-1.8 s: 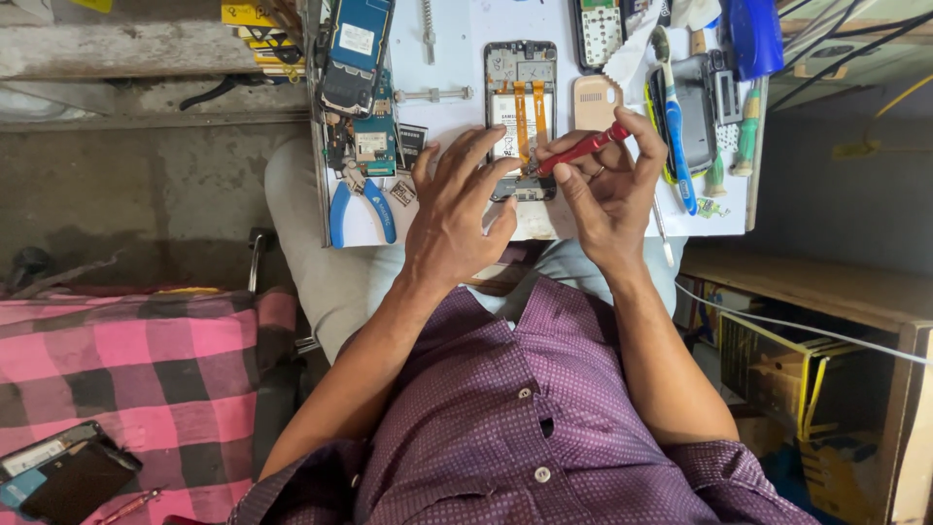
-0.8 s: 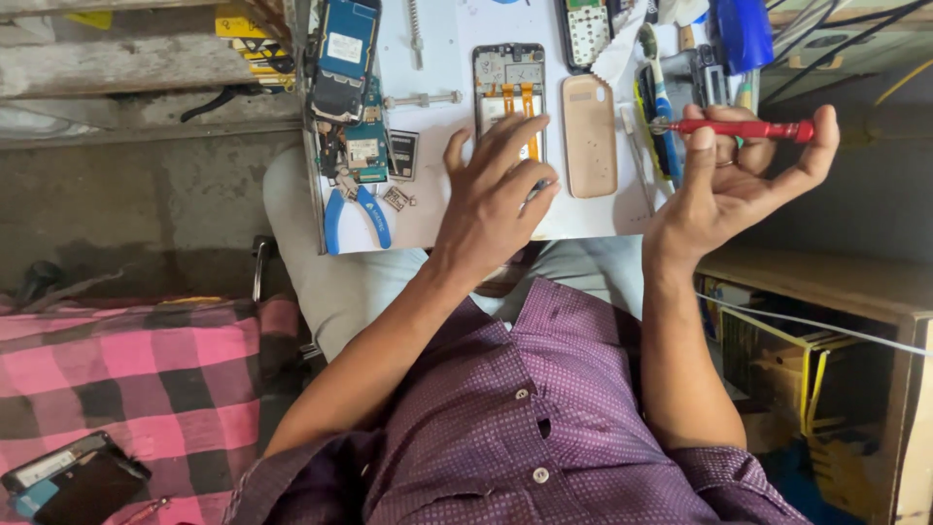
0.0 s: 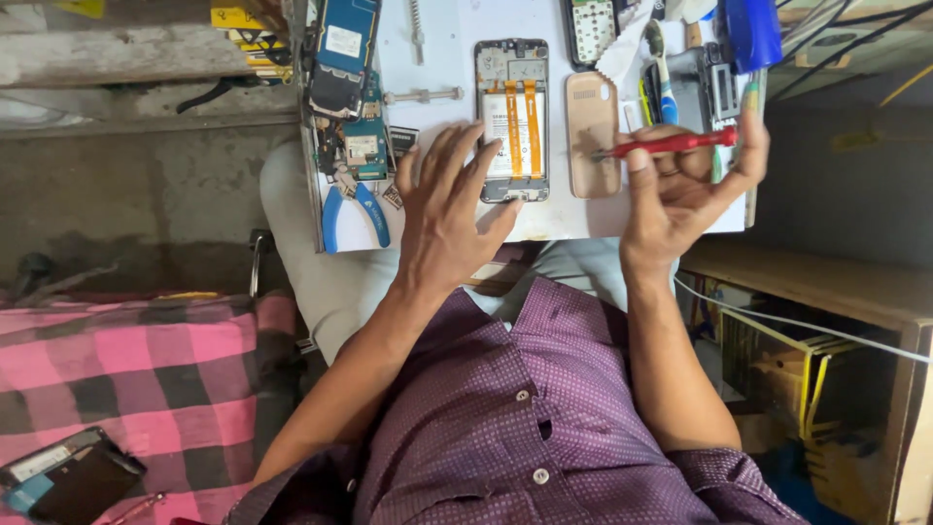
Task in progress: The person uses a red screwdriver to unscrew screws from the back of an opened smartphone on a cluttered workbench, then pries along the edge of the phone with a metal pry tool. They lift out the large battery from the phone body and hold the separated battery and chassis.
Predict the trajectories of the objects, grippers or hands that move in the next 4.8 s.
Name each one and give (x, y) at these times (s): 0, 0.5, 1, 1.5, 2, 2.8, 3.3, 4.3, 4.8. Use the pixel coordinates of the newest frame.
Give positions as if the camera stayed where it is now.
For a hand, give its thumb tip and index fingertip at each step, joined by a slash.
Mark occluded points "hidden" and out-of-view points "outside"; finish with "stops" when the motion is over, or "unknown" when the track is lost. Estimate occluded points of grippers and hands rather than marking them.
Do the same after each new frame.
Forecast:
red screwdriver: (669, 144) (554, 176) (518, 189) (508, 190) (539, 161) (509, 197) (513, 194) (516, 193) (525, 186)
right hand: (637, 150)/(744, 123) (535, 195)/(586, 143) (518, 202)/(528, 164) (508, 202)/(501, 173) (527, 183)/(552, 116) (518, 208)/(517, 187) (512, 203)/(515, 175) (515, 204)/(524, 167) (516, 202)/(530, 156)

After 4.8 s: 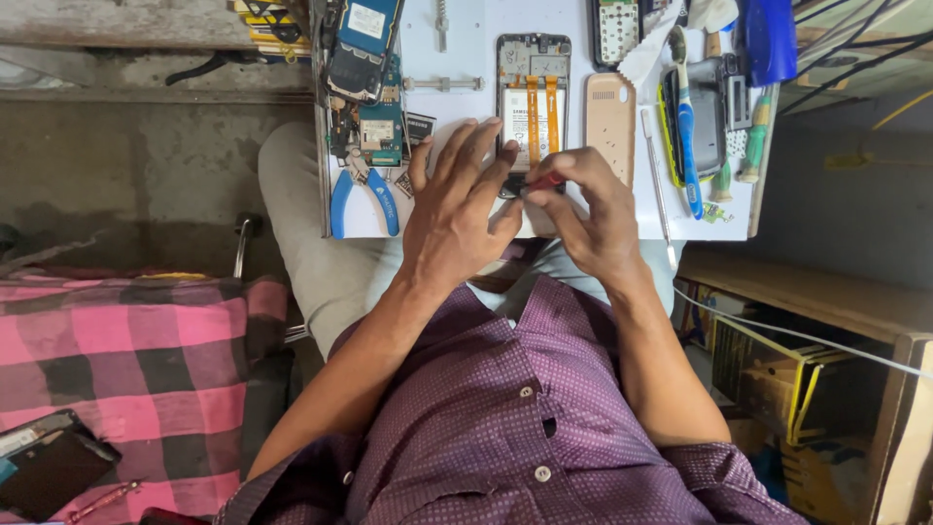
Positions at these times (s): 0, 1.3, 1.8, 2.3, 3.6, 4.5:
red screwdriver: (545, 181) (584, 169) (544, 194) (546, 187) (551, 181) (551, 181)
right hand: (532, 197)/(556, 150) (560, 188)/(632, 138) (535, 203)/(562, 178) (533, 189)/(550, 160) (536, 193)/(573, 150) (537, 197)/(571, 152)

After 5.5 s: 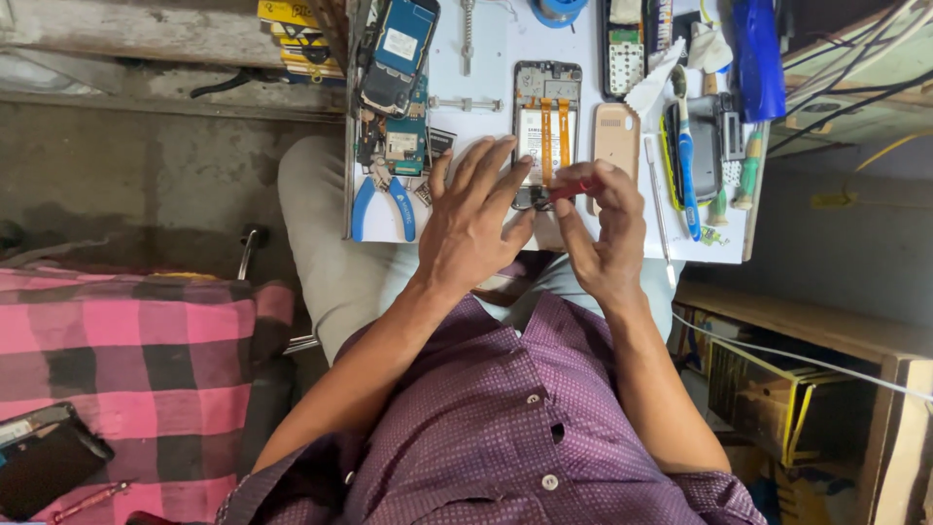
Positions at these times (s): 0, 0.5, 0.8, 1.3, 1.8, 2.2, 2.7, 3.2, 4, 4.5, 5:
red screwdriver: (573, 188) (573, 190) (576, 187) (574, 189) (574, 190) (573, 190) (574, 188) (572, 189) (597, 189) (592, 191) (576, 198)
left hand: (528, 215)/(524, 163) (529, 217)/(524, 163) (529, 215)/(524, 164) (529, 218)/(524, 165) (531, 217)/(525, 166) (531, 218)/(524, 166) (531, 216)/(524, 167) (530, 218)/(525, 164) (526, 223)/(527, 179) stops
right hand: (555, 205)/(597, 162) (554, 209)/(601, 165) (557, 205)/(603, 160) (556, 206)/(606, 159) (556, 206)/(602, 162) (555, 207)/(603, 161) (556, 207)/(606, 157) (555, 206)/(605, 156) (574, 205)/(643, 159) (565, 207)/(630, 155) (560, 207)/(603, 165)

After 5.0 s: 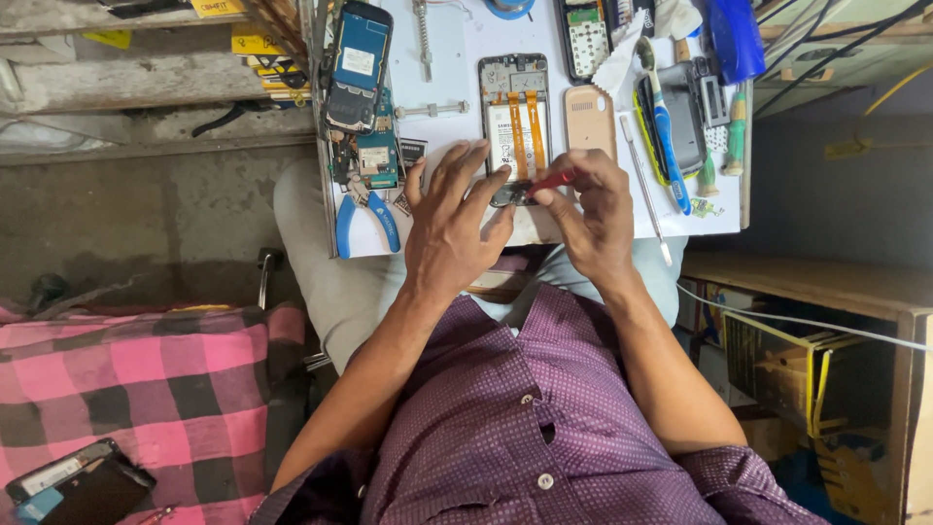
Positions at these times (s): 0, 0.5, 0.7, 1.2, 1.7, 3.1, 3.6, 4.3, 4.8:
red screwdriver: (551, 181) (539, 186) (537, 182) (564, 173) (565, 172) (700, 159) (692, 159) (680, 147) (560, 151)
left hand: (511, 211)/(503, 175) (509, 213)/(504, 172) (510, 211)/(503, 172) (510, 213)/(504, 175) (510, 213)/(504, 174) (597, 158)/(592, 139) (522, 204)/(511, 147) (514, 199)/(491, 135) (516, 195)/(488, 130)
right hand: (538, 192)/(571, 143) (532, 202)/(557, 158) (532, 201)/(557, 149) (543, 196)/(592, 137) (542, 194)/(595, 132) (663, 153)/(777, 143) (656, 156)/(769, 143) (643, 140)/(762, 112) (531, 158)/(611, 79)

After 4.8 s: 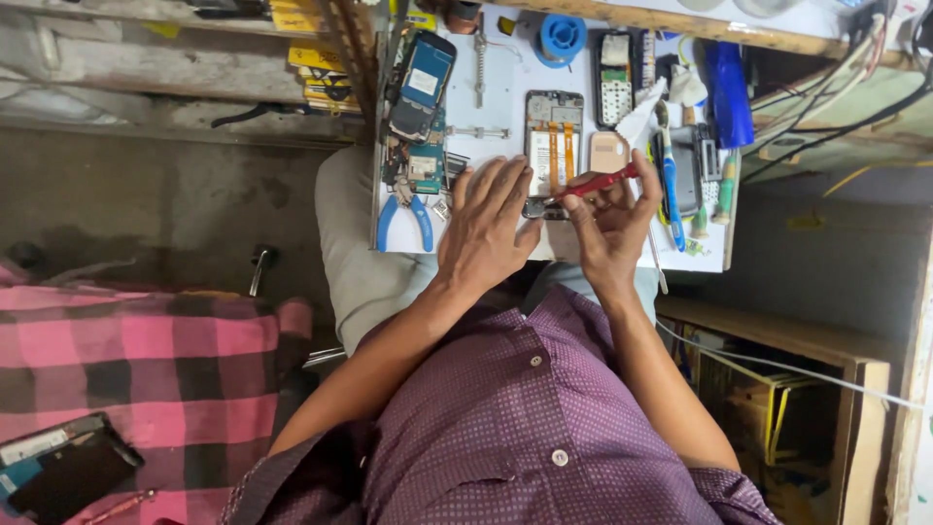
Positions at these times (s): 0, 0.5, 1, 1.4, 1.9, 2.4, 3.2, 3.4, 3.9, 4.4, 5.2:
red screwdriver: (592, 185) (577, 185) (559, 192) (545, 189) (559, 187) (552, 185) (550, 183) (550, 183) (550, 182) (553, 183) (557, 185)
right hand: (566, 188)/(643, 133) (547, 187)/(613, 132) (541, 194)/(584, 146) (533, 197)/(549, 160) (542, 195)/(573, 149) (536, 191)/(551, 165) (538, 193)/(541, 170) (549, 186)/(559, 154) (549, 190)/(555, 159) (550, 188)/(563, 152) (546, 190)/(566, 154)

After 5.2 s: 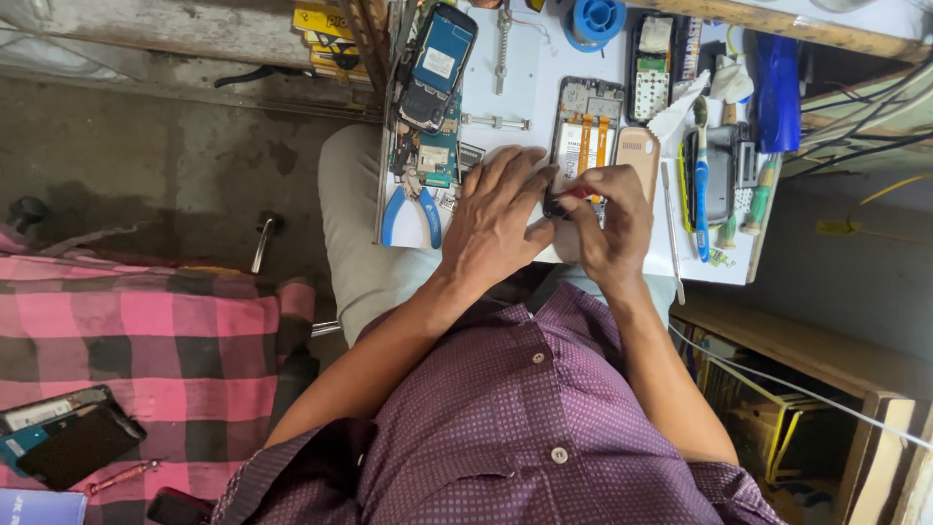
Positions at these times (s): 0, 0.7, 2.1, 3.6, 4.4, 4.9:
red screwdriver: (576, 191) (573, 192) (583, 182) (587, 181) (638, 178) (766, 220)
left hand: (546, 223)/(548, 166) (544, 227)/(548, 168) (546, 223)/(546, 167) (550, 224)/(548, 168) (561, 222)/(554, 195) (619, 212)/(612, 201)
right hand: (562, 193)/(588, 160) (561, 200)/(583, 163) (567, 200)/(603, 150) (569, 200)/(613, 148) (608, 191)/(685, 141) (736, 215)/(828, 216)

